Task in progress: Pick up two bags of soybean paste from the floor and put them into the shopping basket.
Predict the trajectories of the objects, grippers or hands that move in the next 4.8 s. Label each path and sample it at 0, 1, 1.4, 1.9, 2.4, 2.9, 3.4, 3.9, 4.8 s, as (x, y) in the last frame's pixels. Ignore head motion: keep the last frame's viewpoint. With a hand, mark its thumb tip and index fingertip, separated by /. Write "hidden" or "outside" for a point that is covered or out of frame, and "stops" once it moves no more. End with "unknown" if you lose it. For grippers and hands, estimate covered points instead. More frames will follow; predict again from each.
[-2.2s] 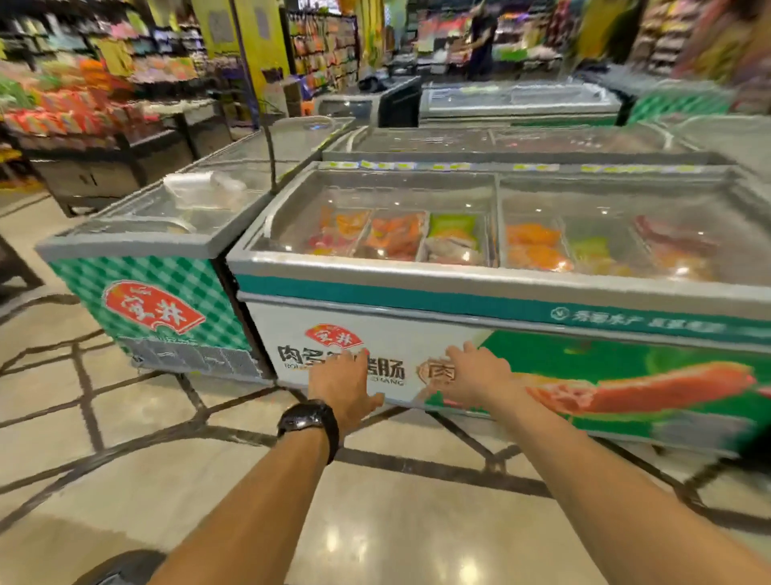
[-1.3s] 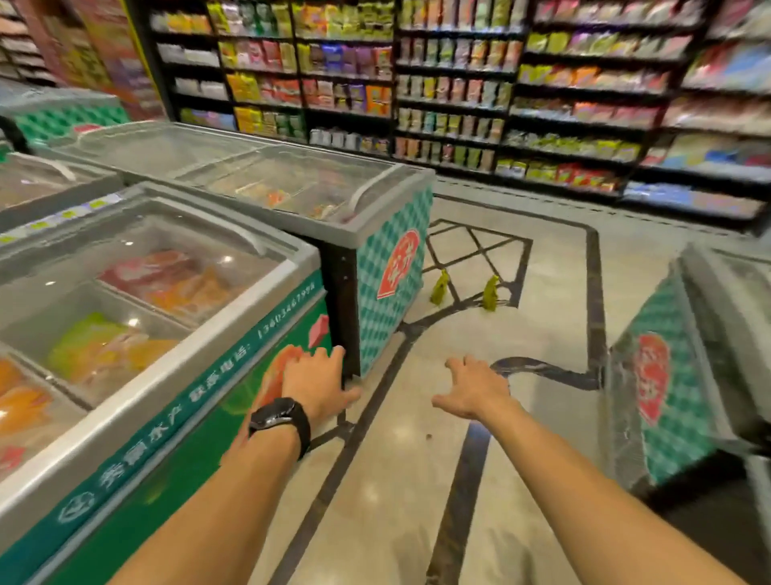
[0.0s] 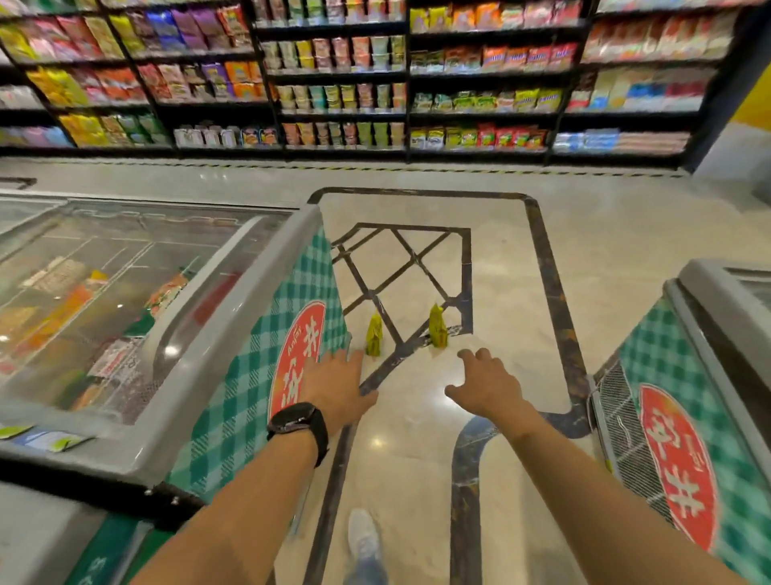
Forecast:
yellow-green soybean paste pouch: (373, 335) (373, 335) (373, 335) (376, 336) (382, 336) (381, 339) (385, 347) (386, 351) (387, 360)
yellow-green soybean paste pouch: (437, 327) (437, 327) (437, 327) (436, 326) (432, 329) (420, 334) (421, 334) (422, 339) (419, 346)
left hand: (378, 385)/(359, 351) (399, 253)/(386, 243) (405, 298)/(400, 291) (380, 322)/(376, 315) (385, 326)/(390, 314) (381, 334)/(380, 331) (386, 334)/(382, 335) (387, 341)/(386, 339) (391, 350)/(386, 349)
right hand: (443, 385)/(460, 354) (455, 259)/(451, 243) (452, 287)/(442, 277) (438, 324)/(432, 325) (428, 316)/(429, 316) (419, 325)/(419, 323) (421, 325)/(420, 321) (417, 324)/(415, 324) (415, 342)/(418, 336)

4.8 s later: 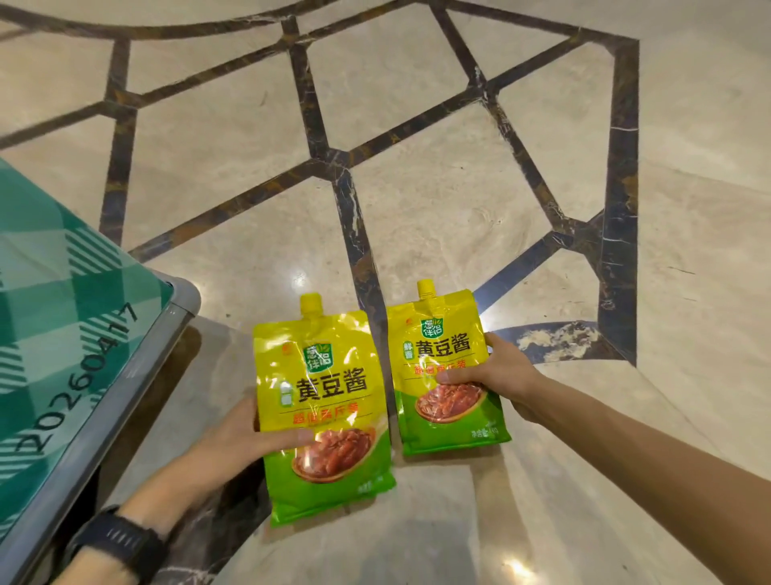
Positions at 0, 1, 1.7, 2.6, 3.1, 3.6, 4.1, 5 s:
yellow-green soybean paste pouch: (443, 373) (438, 414) hidden hidden hidden hidden hidden hidden
left hand: (318, 448)/(316, 392) (339, 435)/(318, 394) unknown
right hand: (437, 378)/(450, 346) (432, 421)/(430, 388) unknown

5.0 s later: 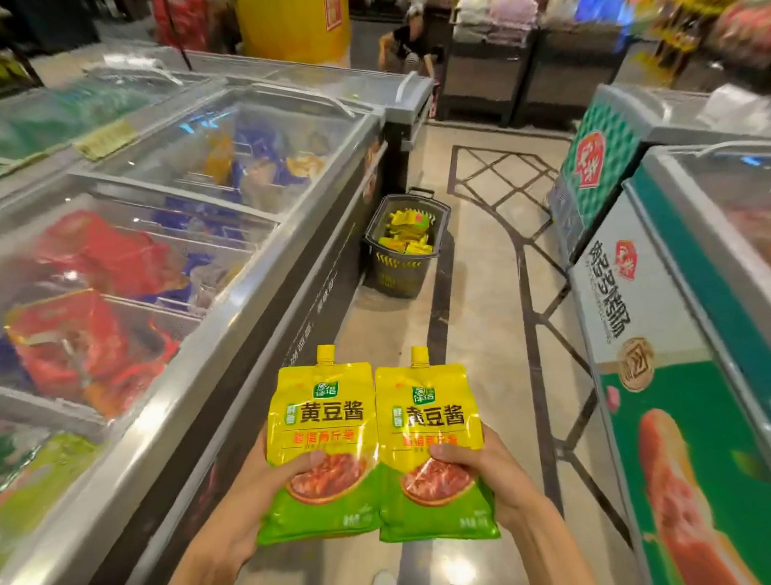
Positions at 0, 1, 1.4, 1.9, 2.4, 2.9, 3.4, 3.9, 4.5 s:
yellow-green soybean paste pouch: (322, 450) (397, 254) (412, 216) (405, 192) (395, 218) (393, 250) (394, 242) (391, 251) (391, 250)
yellow-green soybean paste pouch: (434, 451) (460, 264) (466, 220) (456, 193) (428, 218) (425, 238) (417, 252) stops
left hand: (326, 469)/(308, 414) (397, 235)/(392, 229) (422, 192)/(410, 197) (414, 165)/(403, 179) (402, 199)/(392, 210) (395, 239)/(385, 238) (393, 235)/(388, 220) (400, 240)/(401, 237) (404, 239)/(403, 238)
right hand: (428, 469)/(427, 429) (455, 249)/(461, 254) (465, 202)/(464, 218) (455, 175)/(457, 189) (425, 202)/(430, 212) (422, 228)/(426, 230) (415, 245)/(426, 244) (409, 240)/(413, 234) (412, 241)/(414, 240)

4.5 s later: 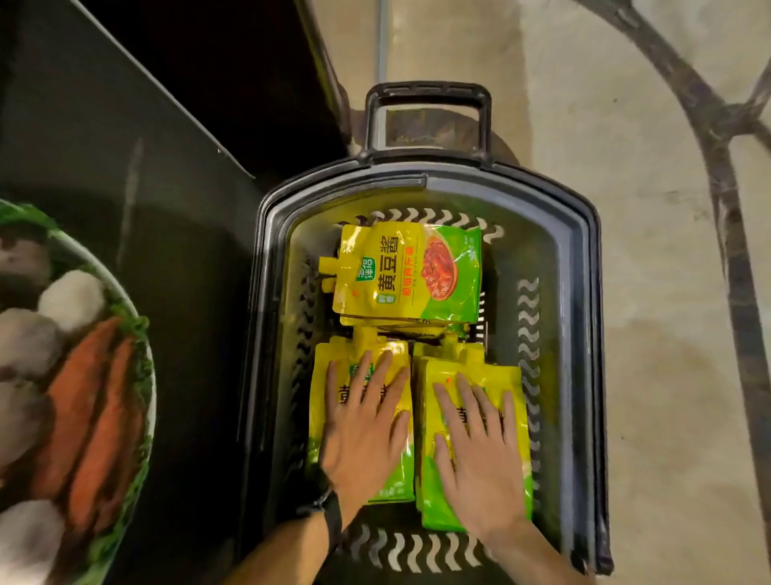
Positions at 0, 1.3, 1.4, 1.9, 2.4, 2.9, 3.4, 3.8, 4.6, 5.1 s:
dark plastic shopping basket: (424, 386) (424, 386) (424, 386) (424, 386) (424, 386) (424, 386) (424, 386) (426, 369) (444, 367) (430, 362)
left hand: (405, 407)/(397, 369) (394, 461)/(387, 409) (398, 460)/(389, 407) (397, 506)/(384, 429) outside/(356, 560) outside (445, 564)/(369, 574) (404, 577)/outside outside (417, 573)/outside
right hand: (439, 431)/(443, 386) (431, 465)/(432, 403) (438, 456)/(434, 392) (510, 437)/(493, 345) (547, 345)/(484, 269) (758, 247)/(643, 171) (476, 224)/(388, 181) (449, 217)/(366, 160) (429, 184)/(355, 123) (436, 202)/(425, 179)

